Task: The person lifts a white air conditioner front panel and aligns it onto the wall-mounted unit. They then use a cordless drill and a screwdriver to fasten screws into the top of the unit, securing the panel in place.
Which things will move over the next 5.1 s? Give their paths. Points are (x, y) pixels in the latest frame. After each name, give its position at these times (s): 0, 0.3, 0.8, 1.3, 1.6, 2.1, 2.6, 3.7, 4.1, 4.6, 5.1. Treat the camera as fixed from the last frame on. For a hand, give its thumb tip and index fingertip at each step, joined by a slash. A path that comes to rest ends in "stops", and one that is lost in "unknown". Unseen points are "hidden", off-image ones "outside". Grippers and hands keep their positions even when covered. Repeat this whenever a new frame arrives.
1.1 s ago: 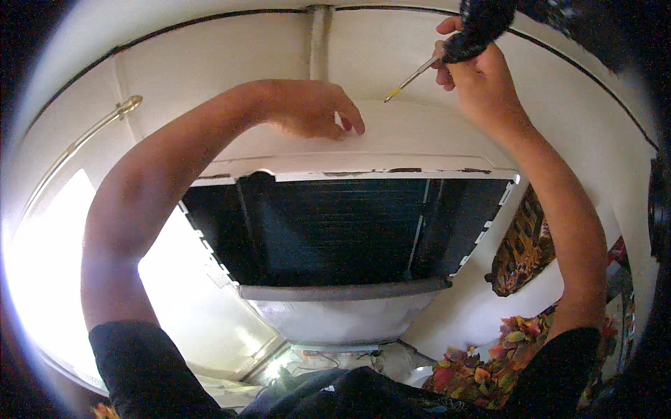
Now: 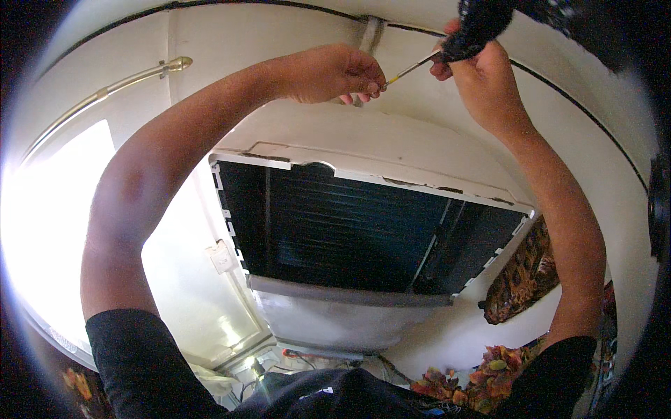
thin metal screwdriver with yellow band: (420, 63) (395, 49) (357, 39) (329, 43) (316, 62) (315, 67) (313, 71) (312, 67) (311, 70) (311, 60) (317, 52)
left hand: (379, 90)/(378, 94) (359, 85)/(360, 85) (327, 77)/(330, 79) (307, 80)/(311, 82) (309, 92)/(311, 91) (308, 94)/(309, 99) (309, 96)/(306, 100) (313, 85)/(314, 91) (311, 81)/(307, 88) (311, 77)/(310, 83) (310, 84)/(309, 86)
right hand: (445, 42)/(442, 33) (410, 31)/(410, 24) (358, 21)/(361, 15) (328, 31)/(330, 24) (316, 45)/(318, 38) (313, 54)/(315, 46) (310, 59)/(312, 52) (302, 63)/(324, 63) (302, 62)/(325, 63) (304, 52)/(323, 51) (312, 37)/(333, 38)

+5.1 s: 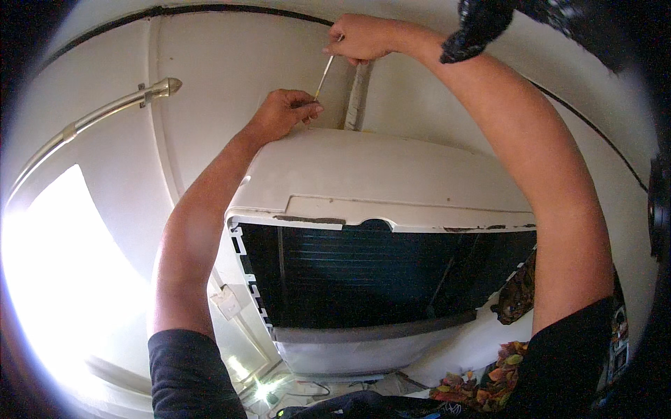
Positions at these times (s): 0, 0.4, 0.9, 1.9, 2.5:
thin metal screwdriver with yellow band: (326, 71) (307, 67) (282, 78) (275, 99) (274, 97)
left hand: (318, 108)/(315, 110) (301, 109)/(296, 113) (280, 121)/(273, 125) (274, 118)/(272, 120) (278, 108)/(281, 113)
right hand: (323, 54)/(344, 55) (305, 53)/(319, 52) (278, 65)/(289, 59) (271, 94)/(288, 83) (273, 85)/(289, 78)

